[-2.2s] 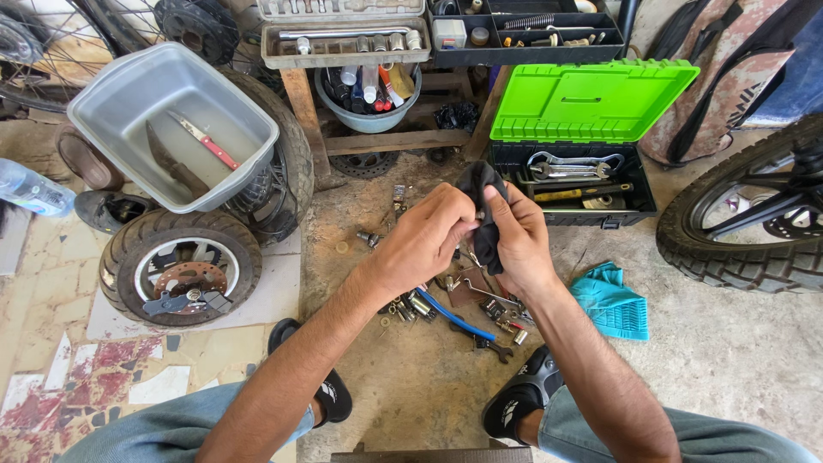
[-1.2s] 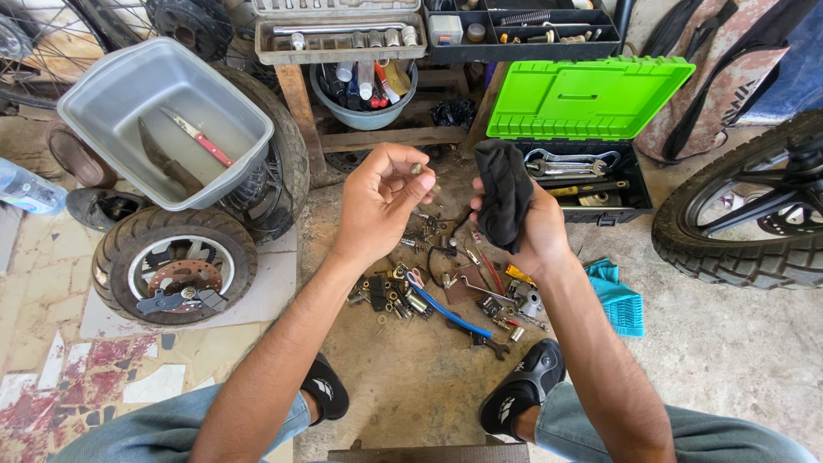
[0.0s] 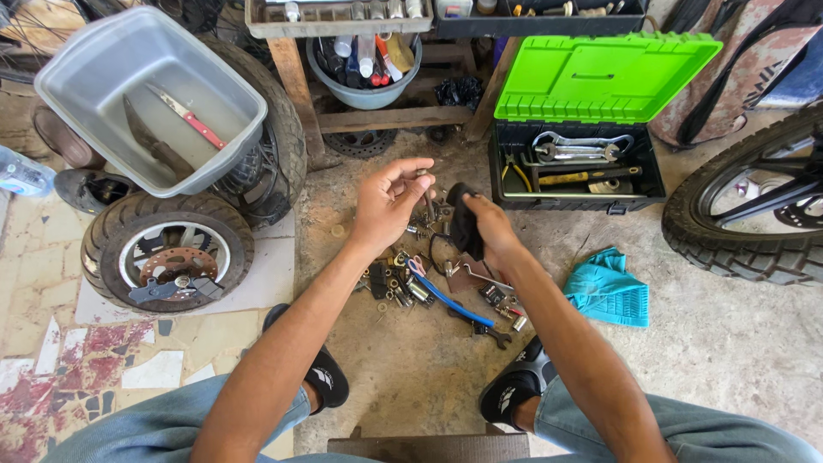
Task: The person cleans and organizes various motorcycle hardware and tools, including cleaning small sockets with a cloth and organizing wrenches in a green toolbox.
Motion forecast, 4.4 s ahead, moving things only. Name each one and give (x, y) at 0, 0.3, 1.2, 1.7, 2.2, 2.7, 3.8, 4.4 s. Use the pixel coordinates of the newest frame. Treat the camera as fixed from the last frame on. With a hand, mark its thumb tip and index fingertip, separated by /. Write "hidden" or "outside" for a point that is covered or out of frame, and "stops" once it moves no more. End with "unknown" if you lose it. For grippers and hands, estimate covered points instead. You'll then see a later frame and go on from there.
black cloth: (463, 224) (436, 263) (432, 275) stops
thin dark metal rod: (420, 172) (418, 196) (413, 217) (406, 192) (426, 148) (437, 139) (411, 183) (498, 141)
red and white toothbrush: (493, 253) (493, 253) (488, 247) (471, 218) (454, 161) (476, 158) (476, 277) (470, 285)
left hand: (427, 182)/(430, 162) (418, 202)/(420, 189) (416, 218)/(419, 214) (411, 192)/(411, 189) (425, 156)/(420, 148) (421, 147)/(414, 141) (400, 172)/(399, 172) (475, 141)/(470, 140)
right hand: (467, 196)/(458, 202) (442, 254)/(451, 250) (496, 259)/(499, 253) (479, 225)/(477, 233) (465, 187)/(448, 208) (484, 189)/(458, 206) (473, 261)/(481, 253) (527, 143)/(511, 139)

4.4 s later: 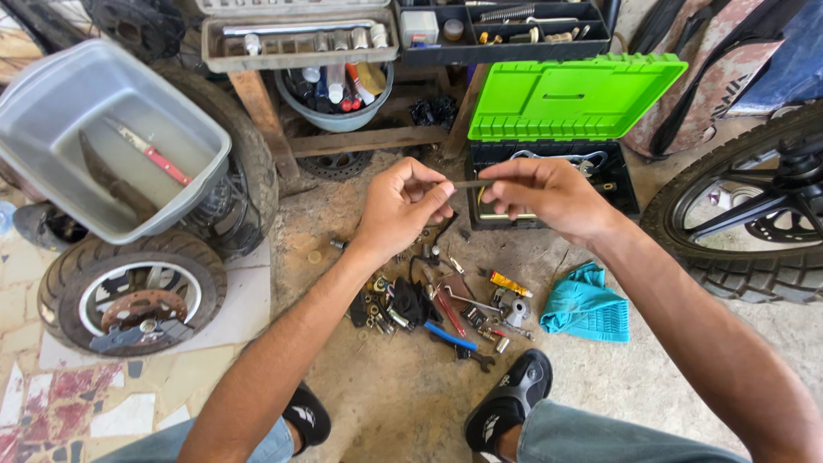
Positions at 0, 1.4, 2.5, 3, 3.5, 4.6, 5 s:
thin dark metal rod: (468, 184) (506, 58) (530, 47) (530, 47) hidden hidden hidden
left hand: (444, 185)/(439, 183) (491, 67)/(490, 59) (479, 58)/(476, 42) (466, 86)/(459, 73) (424, 159)/(418, 147) (366, 256)/(365, 252) (378, 262)/(374, 258)
right hand: (498, 185)/(482, 178) (520, 65)/(520, 56) (538, 58)/(539, 46) (530, 102)/(531, 89) (495, 164)/(496, 152) (405, 268)/(408, 259) (405, 268)/(406, 253)

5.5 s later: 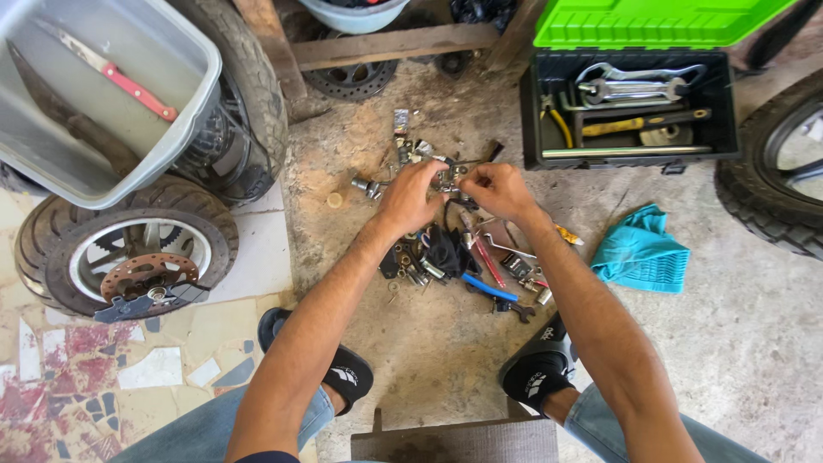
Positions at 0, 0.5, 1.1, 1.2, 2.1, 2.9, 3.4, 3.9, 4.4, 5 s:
red and white toothbrush: (489, 261) (489, 261) (483, 238) (487, 236) outside (731, 190) outside (781, 204) (729, 229) (739, 198)
chrome socket: (449, 188) (493, 184) (506, 170) (509, 168) (681, 127) (625, 134) (607, 124) (590, 131) (584, 178) (596, 164)
left hand: (444, 194)/(443, 167) (491, 192)/(492, 167) (500, 181)/(501, 157) (502, 179)/(501, 155) (643, 133)/(672, 76) (594, 132)/(612, 84) (581, 137)/(593, 91) (566, 136)/(595, 91) (550, 175)/(577, 152) (562, 162)/(587, 127)
right hand: (463, 182)/(467, 182) (508, 168)/(503, 182) (481, 247)/(485, 241) (485, 233)/(491, 231) (725, 159)/(705, 130) (664, 169)/(660, 130) (799, 106)/(813, 70) (699, 156)/(692, 117) (689, 172)/(661, 147) (683, 157)/(670, 128)

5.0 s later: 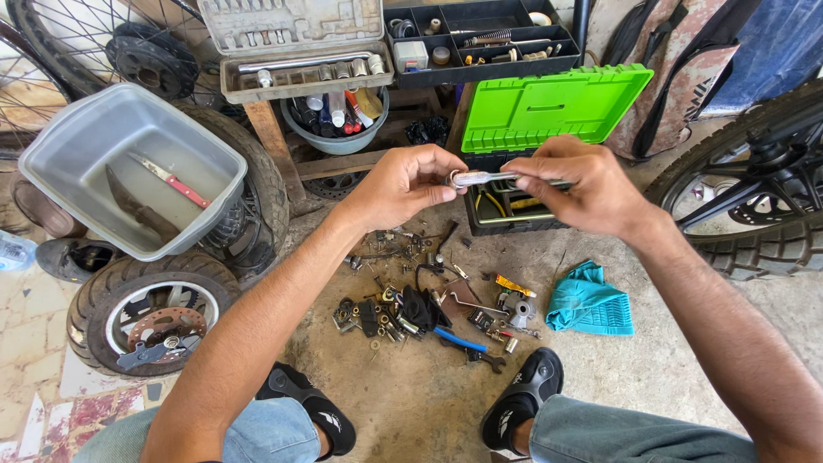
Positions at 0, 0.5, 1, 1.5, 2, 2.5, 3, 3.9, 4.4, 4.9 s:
red and white toothbrush: (504, 176) (511, 167) (520, 134) (528, 129) (491, 157) (521, 109) (454, 180) (472, 200) (458, 279) (450, 266)
chrome socket: (455, 179) (444, 173) (434, 151) (439, 146) (435, 148) (435, 143) (429, 162) (417, 199) (412, 245) (396, 246)
left hand: (456, 193)/(465, 172) (448, 189)/(449, 166) (446, 160)/(441, 139) (424, 147)/(436, 136) (423, 151)/(435, 142) (436, 154)/(434, 138) (420, 164)/(433, 153) (419, 203)/(418, 194) (410, 238)/(418, 240) (398, 240)/(404, 243)
right hand: (525, 184)/(510, 168) (526, 171)/(514, 159) (533, 150)/(523, 135) (537, 141)/(525, 133) (514, 163)/(507, 149) (527, 141)/(518, 134) (463, 205)/(456, 196) (481, 221)/(474, 217) (464, 271)/(465, 266) (451, 278)/(452, 276)

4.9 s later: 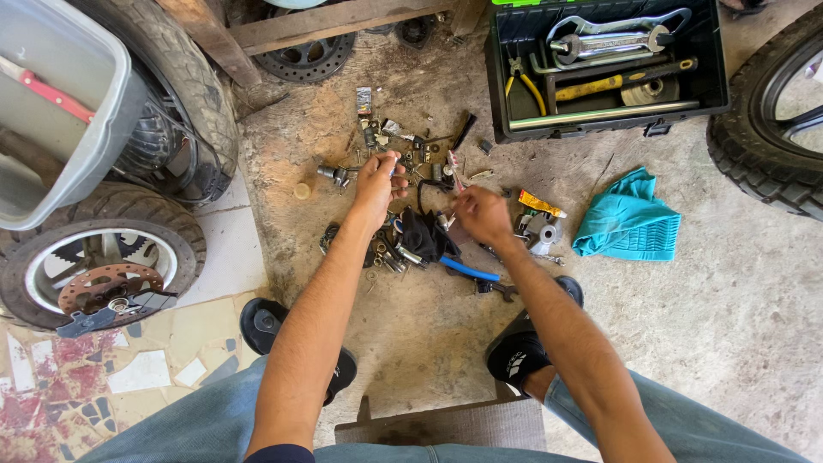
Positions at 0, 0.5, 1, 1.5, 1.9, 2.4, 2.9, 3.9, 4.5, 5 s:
black cloth: (424, 237) (430, 218) (460, 145) (447, 177) (455, 184) (527, 144) (461, 211) (492, 244) (523, 215) (456, 246)
red and white toothbrush: (458, 183) (464, 197) (456, 310) stops
chrome socket: (390, 162) (382, 157) hidden hidden hidden (389, 168) (420, 193) (449, 222) (473, 228) (466, 226)
left hand: (392, 154)/(400, 157) (388, 153)/(391, 154) (403, 138)/(410, 140) (434, 177)/(448, 178) (414, 172)/(433, 149) (394, 154)/(406, 147) (439, 196)/(419, 171) (454, 229)/(458, 222) (483, 247)/(478, 210) (417, 190)/(422, 206)
right hand: (457, 200)/(460, 196) (430, 222)/(439, 214) (476, 137)/(465, 126) (492, 174)/(461, 153) (546, 193)/(458, 153) (520, 132)/(507, 128) (498, 218)/(460, 155) (480, 212)/(495, 205) (566, 151)/(494, 176) (444, 234)/(446, 213)

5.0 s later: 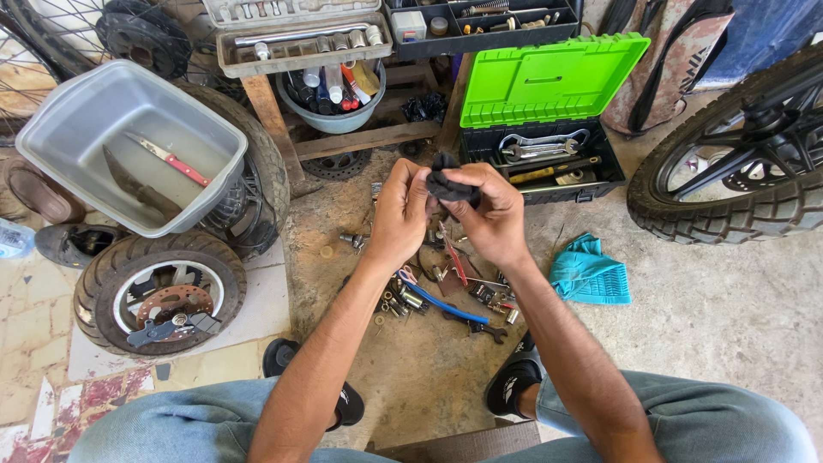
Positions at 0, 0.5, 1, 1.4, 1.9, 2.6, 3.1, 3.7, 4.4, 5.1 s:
black cloth: (451, 188) (447, 202) (472, 198) (470, 181) (464, 206) (463, 196) (474, 203) (469, 201) (451, 196) (466, 210)
chrome socket: (456, 185) (452, 183) (448, 181) (429, 178) (445, 195) (439, 193) (452, 198) (454, 195) (448, 190) (443, 186)
left hand: (427, 173)/(430, 187) (431, 160)/(431, 193) (453, 190)/(447, 178) (411, 165)/(433, 175) (437, 182)/(444, 192) (449, 198)/(435, 181) (445, 190)/(442, 198) (454, 206)/(451, 190) (437, 194)/(433, 187) (440, 195)/(434, 180)
right hand: (444, 198)/(445, 176) (440, 206)/(448, 196) (483, 172)/(470, 165) (493, 161)/(484, 147) (461, 189)/(460, 176) (456, 192)/(453, 172) (463, 191)/(461, 180) (469, 178)/(461, 171) (445, 188)/(445, 174) (476, 173)/(462, 180)

